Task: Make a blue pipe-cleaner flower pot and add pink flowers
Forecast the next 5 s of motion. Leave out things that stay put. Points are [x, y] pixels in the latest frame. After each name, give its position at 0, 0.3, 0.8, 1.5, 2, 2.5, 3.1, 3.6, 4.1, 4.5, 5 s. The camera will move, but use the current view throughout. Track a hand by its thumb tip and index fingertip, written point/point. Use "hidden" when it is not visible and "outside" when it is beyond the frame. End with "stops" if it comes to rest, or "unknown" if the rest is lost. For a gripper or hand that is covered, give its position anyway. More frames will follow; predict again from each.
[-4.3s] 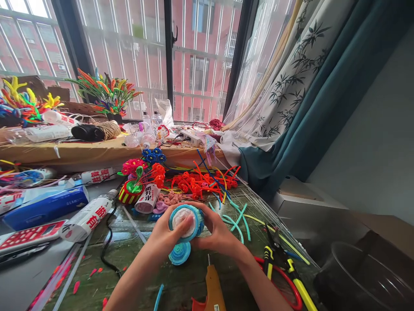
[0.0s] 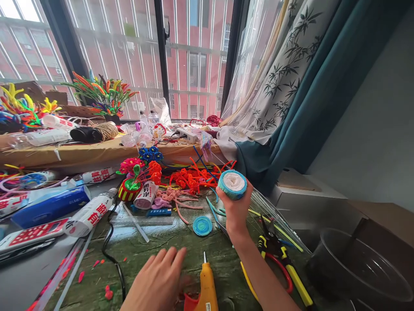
blue pipe-cleaner pot with white stuffing: [233, 185] [220, 187] [203, 197] [200, 205] [204, 205] [205, 204] [203, 206] [196, 206] [196, 208] stops
blue coiled pipe-cleaner disc: [202, 225] [206, 231] [178, 199] [174, 196] [194, 205] [196, 206] [195, 206] [168, 208] [181, 257] stops
left hand: [180, 261]/[188, 247] [204, 232]/[206, 219] [178, 193]/[173, 194] [171, 197]/[164, 199] [192, 205]/[184, 207] [190, 201]/[183, 212] [195, 220]/[197, 200] [177, 216]/[157, 200] [191, 236]/[190, 216] [197, 231]/[196, 213] [198, 227]/[198, 221]
right hand: [217, 188]/[237, 179] [209, 193]/[227, 179] [192, 212]/[207, 184] [182, 220]/[204, 191] [181, 221]/[203, 192] [182, 220]/[201, 192] [184, 220]/[200, 192] [183, 220]/[200, 192] [186, 220]/[200, 194] [189, 220]/[200, 197] [185, 219]/[198, 198]

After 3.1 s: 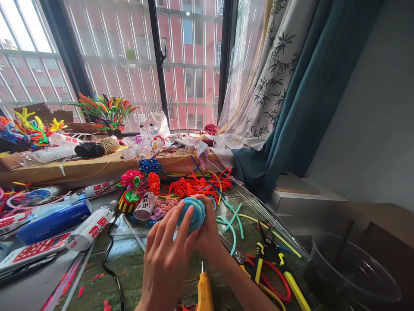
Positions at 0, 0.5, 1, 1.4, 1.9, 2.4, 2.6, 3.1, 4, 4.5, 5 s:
blue pipe-cleaner pot with white stuffing: [198, 214] [191, 215] [191, 217] [190, 219] [190, 219] [189, 219] [191, 218] [191, 216] [188, 216] [193, 218] [193, 219]
blue coiled pipe-cleaner disc: [189, 215] [164, 218] [177, 266] [177, 266] [177, 266] [177, 266] [177, 266] [177, 266] [163, 250] [183, 223] [183, 224]
left hand: [189, 229]/[190, 209] [172, 225]/[154, 210] [185, 244]/[185, 225] [193, 240]/[192, 222] [192, 235]/[193, 230] [193, 235]/[194, 233] [194, 234]/[195, 229] [175, 284]/[175, 250] [165, 262]/[150, 227] [182, 231]/[173, 203] [180, 235]/[182, 211]
right hand: [180, 229]/[194, 201] [179, 230]/[194, 201] [182, 229]/[194, 203] [184, 229]/[194, 206] [181, 229]/[192, 207] [180, 231]/[192, 208] [180, 229]/[194, 206] [177, 231]/[195, 203] [175, 237]/[192, 203] [170, 244]/[186, 208] [169, 247]/[185, 208]

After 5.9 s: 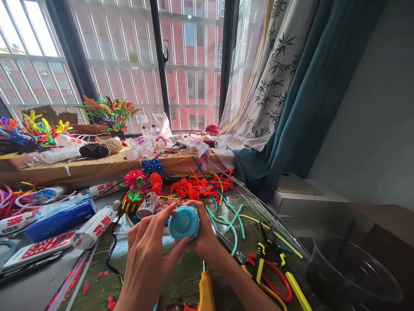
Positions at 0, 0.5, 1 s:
blue pipe-cleaner pot with white stuffing: [195, 219] [194, 222] [186, 226]
blue coiled pipe-cleaner disc: [183, 224] [179, 225] [180, 276]
left hand: [183, 233]/[173, 207] [175, 235]/[162, 207] [176, 246]/[182, 228]

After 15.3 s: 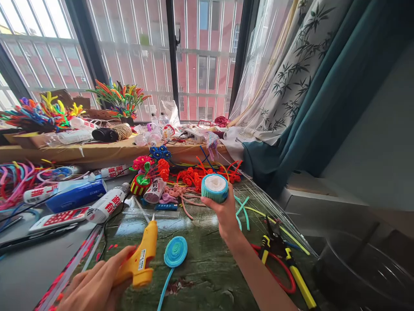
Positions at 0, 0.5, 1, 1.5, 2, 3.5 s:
blue pipe-cleaner pot with white stuffing: [215, 188] [207, 192] [202, 196] [187, 212] [190, 219] [191, 221]
blue coiled pipe-cleaner disc: [175, 251] [175, 251] [181, 251] [161, 240] [172, 223] [183, 221]
yellow hot glue gun: hidden [144, 285] [141, 297] [141, 297] [141, 297] hidden
right hand: [203, 196]/[218, 183] [194, 205]/[211, 183] [191, 211]/[206, 184] [179, 237]/[186, 196] [176, 249]/[178, 204] [174, 253]/[178, 204]

